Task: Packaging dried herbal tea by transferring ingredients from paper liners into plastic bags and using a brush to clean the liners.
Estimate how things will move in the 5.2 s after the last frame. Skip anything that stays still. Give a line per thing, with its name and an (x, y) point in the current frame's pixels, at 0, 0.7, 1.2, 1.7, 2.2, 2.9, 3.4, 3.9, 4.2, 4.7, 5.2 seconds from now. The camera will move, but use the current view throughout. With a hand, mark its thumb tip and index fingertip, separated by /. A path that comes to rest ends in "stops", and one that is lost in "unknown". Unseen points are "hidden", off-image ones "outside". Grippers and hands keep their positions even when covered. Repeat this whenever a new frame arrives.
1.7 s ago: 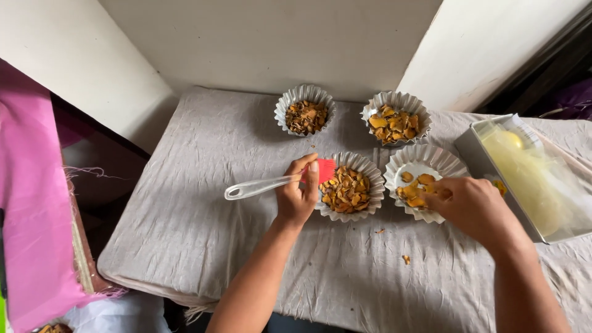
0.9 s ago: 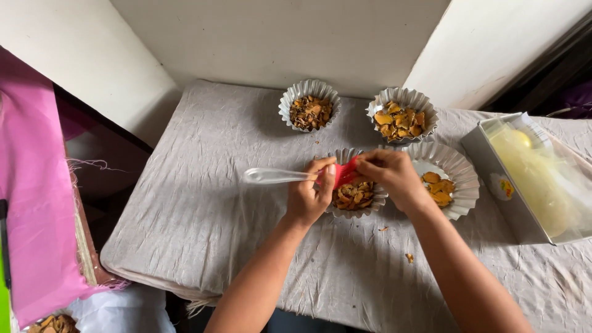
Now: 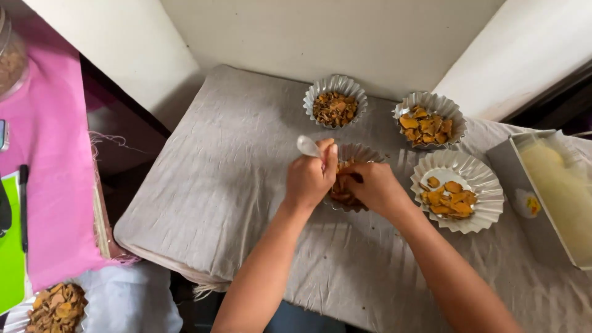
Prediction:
red silicone brush with clear handle: (316, 157) (279, 148) (289, 142) (289, 147) (287, 153) (299, 177) (297, 155) (310, 151) (300, 143) (272, 150) (279, 150)
fluted silver liner: (353, 177) (353, 177) (353, 177) (353, 177) (353, 177) (353, 177) (353, 177) (353, 177) (338, 162) (337, 173) (337, 173)
wide fluted silver liner: (456, 191) (456, 191) (456, 191) (449, 190) (450, 191) (450, 191) (450, 191) (425, 186) stops
left hand: (336, 149)/(334, 144) (313, 146)/(321, 152) (316, 146)/(322, 151) (319, 147)/(323, 144) (319, 146)/(322, 139) (339, 162)/(345, 155) (327, 147)/(328, 141) (326, 144)/(324, 129) (317, 138)/(315, 124) (308, 141)/(311, 134) (308, 143)/(312, 135)
right hand: (344, 178)/(343, 174) (335, 168)/(334, 162) (440, 190)/(451, 202) (405, 206)/(413, 194) (410, 233)/(395, 205) (362, 167)/(365, 157) (413, 204)/(418, 187) (386, 219)/(386, 202) (356, 182)/(356, 174) (342, 170)/(344, 170) (398, 182)/(406, 186)

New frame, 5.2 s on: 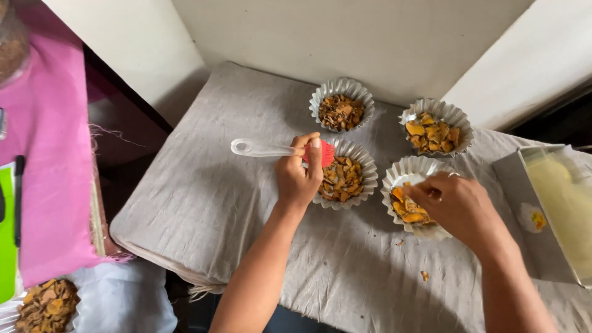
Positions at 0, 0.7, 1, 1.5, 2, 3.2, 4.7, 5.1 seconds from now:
red silicone brush with clear handle: (284, 151) (278, 158) (291, 148) (279, 157) (280, 158) (297, 153) (288, 153) (287, 154)
left hand: (314, 145)/(318, 137) (315, 144)/(320, 138) (322, 146)/(327, 145) (311, 142)/(315, 136) (317, 144)/(322, 139) (326, 148)/(330, 145) (322, 145)/(326, 142) (320, 145)/(324, 141)
right hand: (403, 188)/(410, 193) (342, 168)/(341, 161) (382, 162)/(384, 157) (333, 176)/(337, 168) (339, 166)/(338, 160) (355, 158)/(353, 152) (391, 180)/(386, 172) (344, 182)/(342, 175)

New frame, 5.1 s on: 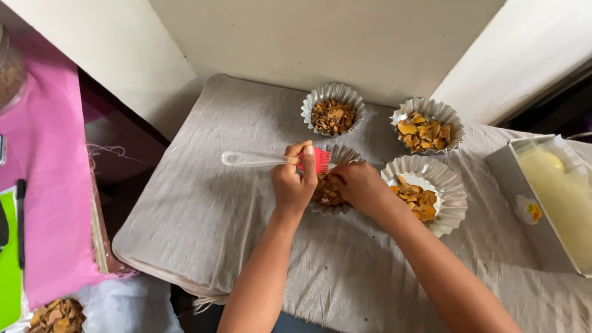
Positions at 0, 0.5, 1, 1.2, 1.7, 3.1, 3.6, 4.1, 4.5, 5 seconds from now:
red silicone brush with clear handle: (277, 160) (271, 153) (277, 147) (279, 149) (278, 149) (276, 146) (266, 151) (272, 157) (259, 153) (264, 154)
dried orange herb slice: hidden hidden hidden hidden hidden hidden (335, 169) (342, 171) (382, 175) hidden
left hand: (308, 149)/(312, 145) (304, 146)/(310, 145) (309, 146)/(312, 146) (308, 147)/(312, 146) (308, 149)/(314, 150) (304, 147)/(309, 150) (300, 145)/(307, 144) (312, 152)/(318, 151) (295, 147)/(304, 146) (298, 146)/(305, 145)
right hand: (336, 183)/(334, 177) (375, 176)/(375, 168) (341, 188)/(342, 178) (327, 192)/(331, 184) (335, 182)/(335, 174) (332, 184)/(331, 180) (345, 177)/(332, 162) (339, 172)/(334, 158) (391, 184)/(379, 173) (332, 196)/(331, 189)

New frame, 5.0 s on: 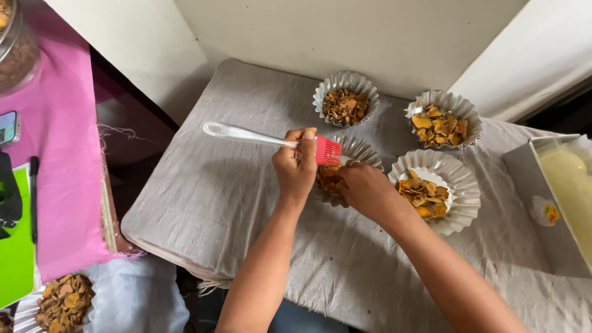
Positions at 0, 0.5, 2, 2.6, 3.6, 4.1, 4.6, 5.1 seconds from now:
red silicone brush with clear handle: (273, 141) (291, 141) (278, 153) (307, 135) (248, 172) (246, 181) (252, 180) (257, 165)
wide fluted silver liner: (434, 191) (434, 191) (434, 191) (436, 189) (405, 186) stops
left hand: (308, 134)/(315, 134) (320, 139)/(326, 139) (315, 140)/(321, 136) (335, 148)/(329, 153) (279, 154)/(281, 142) (287, 166)/(294, 158) (291, 164)/(297, 158) (290, 153)/(293, 147)
right hand: (339, 187)/(339, 180) (353, 159)/(353, 150) (389, 168)/(381, 164) (391, 215)/(393, 194) (311, 200)/(313, 181) (324, 180)/(321, 174) (361, 177)/(358, 171) (335, 186)/(334, 175)

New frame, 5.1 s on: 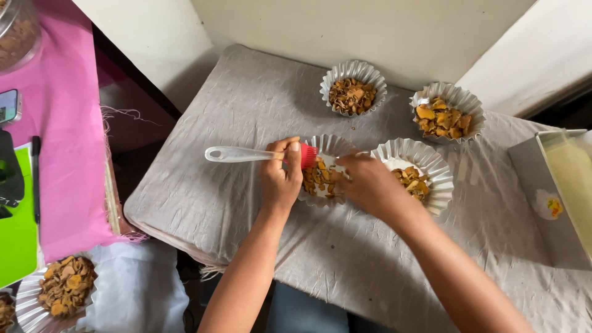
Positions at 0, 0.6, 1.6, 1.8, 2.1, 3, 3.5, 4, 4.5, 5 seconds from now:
red silicone brush with clear handle: (262, 154) (260, 169) (260, 163) (263, 162) (252, 168) (262, 159) (266, 168) (257, 162) (256, 160) (261, 163)
left hand: (296, 144)/(298, 138) (300, 154)/(305, 150) (292, 144)/(294, 136) (294, 146)/(295, 139) (293, 153)/(297, 145) (295, 145)/(298, 139) (306, 155)/(310, 148) (292, 147)/(296, 141) (291, 145)/(294, 139) (295, 152)/(302, 148)
right hand: (339, 179)/(338, 168) (328, 164)/(324, 156) (318, 186)/(321, 166) (316, 183)/(317, 171) (329, 172)/(323, 159) (326, 181)/(323, 169) (332, 162)/(330, 154) (394, 173)/(398, 175) (317, 181)/(314, 174) (333, 161)/(333, 159)

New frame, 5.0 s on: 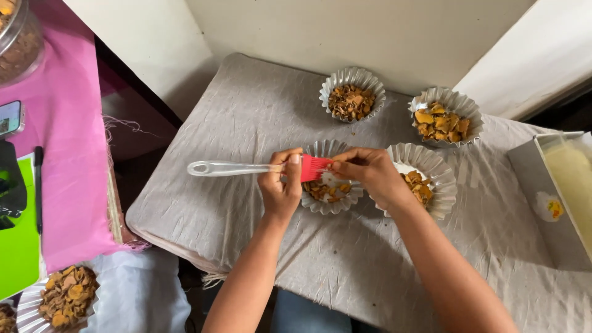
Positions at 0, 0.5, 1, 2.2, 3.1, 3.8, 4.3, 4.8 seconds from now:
red silicone brush with clear handle: (260, 168) (257, 166) (260, 167) (261, 164) (267, 165) (257, 163) (259, 168) (292, 153)
left hand: (294, 157)/(301, 153) (294, 153)/(298, 147) (295, 153)/(299, 148) (299, 156)/(304, 153) (312, 154)/(312, 142) (289, 148)/(290, 140) (296, 157)/(301, 153) (316, 165)/(316, 174)
right hand: (332, 166)/(332, 163) (364, 186)/(368, 173) (321, 189)/(323, 186) (392, 180)/(390, 169) (356, 190)/(355, 182) (308, 190)/(314, 184) (331, 169)/(328, 162) (420, 185)/(414, 183)

